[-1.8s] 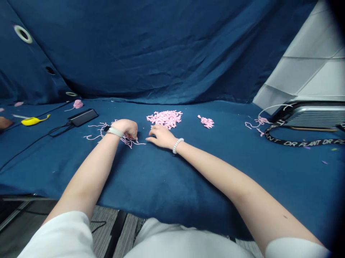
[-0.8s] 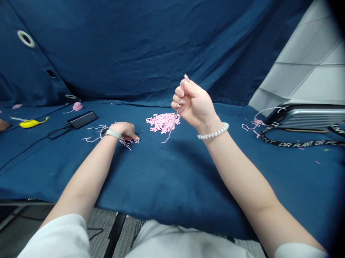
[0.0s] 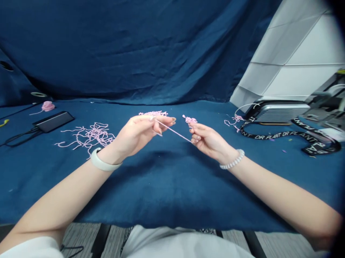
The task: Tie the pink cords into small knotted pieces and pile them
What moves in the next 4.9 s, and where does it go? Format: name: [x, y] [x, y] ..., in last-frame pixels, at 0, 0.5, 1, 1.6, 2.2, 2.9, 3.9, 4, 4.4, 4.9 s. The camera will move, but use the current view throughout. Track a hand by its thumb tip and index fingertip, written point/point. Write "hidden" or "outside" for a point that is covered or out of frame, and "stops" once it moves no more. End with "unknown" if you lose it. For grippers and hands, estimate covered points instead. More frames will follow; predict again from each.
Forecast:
pink cord: [174, 131] [173, 140] [172, 135] [180, 153] [192, 162] stops
left hand: [161, 116]/[159, 135] [154, 113]/[155, 111] [143, 109]/[145, 107] [184, 137]/[182, 139] [197, 148]/[196, 150] [201, 157]/[197, 161] [198, 153]/[196, 159] [198, 154]/[196, 160] [196, 151]/[195, 154] [195, 150]/[194, 154]
right hand: [191, 129]/[191, 124] [192, 148]/[188, 141] [195, 144]/[193, 138] [201, 139]/[199, 134] [198, 146]/[198, 147] [196, 152]/[191, 146] [197, 148]/[196, 153] [197, 148]/[197, 153] [199, 144]/[200, 153] [191, 157]/[193, 165]

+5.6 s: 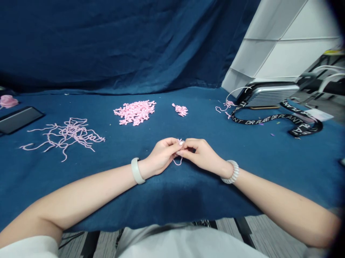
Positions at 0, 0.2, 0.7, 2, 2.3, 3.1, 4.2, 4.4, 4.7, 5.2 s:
pink cord: [179, 158] [179, 158] [176, 146] [180, 151] [181, 151] [179, 154] [178, 156] stops
left hand: [184, 143]/[182, 147] [185, 145]/[182, 146] [175, 132]/[172, 136] [178, 139]/[174, 143] [182, 143]/[177, 147] [186, 149]/[181, 155] [187, 153]/[182, 161] [186, 150]/[180, 157] stops
right hand: [178, 153]/[181, 157] [177, 151]/[180, 157] [177, 155]/[176, 159] [185, 142]/[189, 149] [185, 140]/[189, 147] [184, 144]/[183, 150] [181, 152]/[171, 150] [183, 144]/[177, 146] [182, 146]/[177, 147] [179, 148]/[174, 147]

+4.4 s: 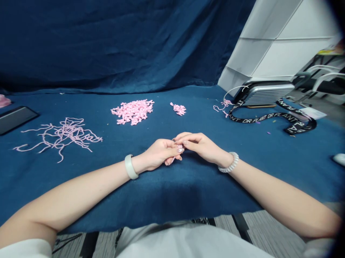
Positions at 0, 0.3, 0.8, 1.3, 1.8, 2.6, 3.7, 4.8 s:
pink cord: [177, 153] [177, 154] [175, 155] [175, 156] [181, 149] [182, 142] [183, 145] [181, 148]
left hand: [184, 149]/[178, 156] [184, 148]/[178, 156] [183, 149]/[178, 156] [184, 151]/[178, 156] [187, 155]/[183, 156] [183, 148]/[179, 151] [181, 160]/[190, 157] [186, 151]/[183, 153]
right hand: [182, 143]/[176, 145] [180, 145]/[175, 146] [178, 147]/[172, 146] [177, 148]/[175, 151] [181, 142]/[182, 150] [188, 133]/[187, 139] [181, 139]/[183, 147] [183, 142]/[183, 148]

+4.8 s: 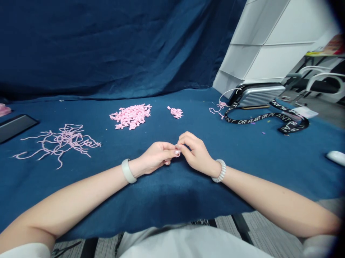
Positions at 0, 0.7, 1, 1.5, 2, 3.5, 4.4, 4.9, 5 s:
left hand: [182, 153]/[180, 155] [183, 159]/[178, 159] [183, 158]/[178, 159] [179, 150]/[175, 152] [178, 149]/[173, 149] [179, 150]/[174, 155] [177, 151]/[177, 153] [172, 146]/[170, 141] [172, 145]/[171, 142]
right hand: [179, 145]/[179, 151] [174, 146]/[181, 159] [175, 150]/[182, 159] [178, 149]/[181, 155] [179, 146]/[181, 150] [180, 152]/[178, 156] [180, 152]/[181, 155] [178, 155]/[179, 158] [180, 154]/[180, 158]

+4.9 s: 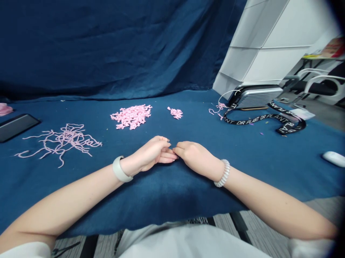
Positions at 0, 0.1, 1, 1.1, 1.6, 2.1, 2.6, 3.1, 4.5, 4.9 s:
pink cord: [176, 148] [176, 147] [175, 139] stops
left hand: [172, 145]/[170, 141] [172, 145]/[171, 141] [175, 139]/[173, 139] [177, 141]/[175, 142] [180, 143]/[177, 142] [179, 145]/[181, 142] [178, 143]/[179, 144] [180, 144]/[179, 143] [180, 142]/[180, 142] [180, 141]/[179, 143]
right hand: [178, 155]/[178, 158] [180, 153]/[180, 157] [178, 139]/[177, 141] [177, 139]/[176, 140] [177, 141]/[175, 140] stops

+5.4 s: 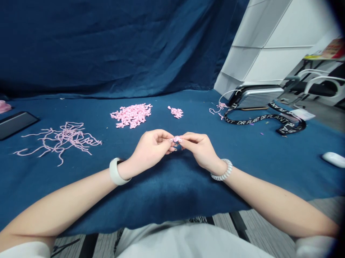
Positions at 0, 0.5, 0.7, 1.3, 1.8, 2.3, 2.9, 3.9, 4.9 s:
pink cord: [176, 139] [176, 140] [176, 139] [175, 139] [175, 140] [175, 141] [181, 146] stops
left hand: [177, 140]/[176, 142] [176, 140]/[175, 143] [175, 139]/[174, 143] [172, 138]/[173, 142] [172, 142]/[173, 143] [174, 141]/[175, 144] [178, 146]/[178, 151] [175, 144]/[178, 146] [181, 146]/[178, 151]
right hand: [178, 141]/[175, 142] [177, 142]/[175, 143] [178, 141]/[177, 143] [179, 141]/[178, 144] [180, 141]/[178, 142] [179, 141]/[177, 143] [179, 149]/[180, 149] [181, 144]/[181, 147] [179, 143]/[181, 147]

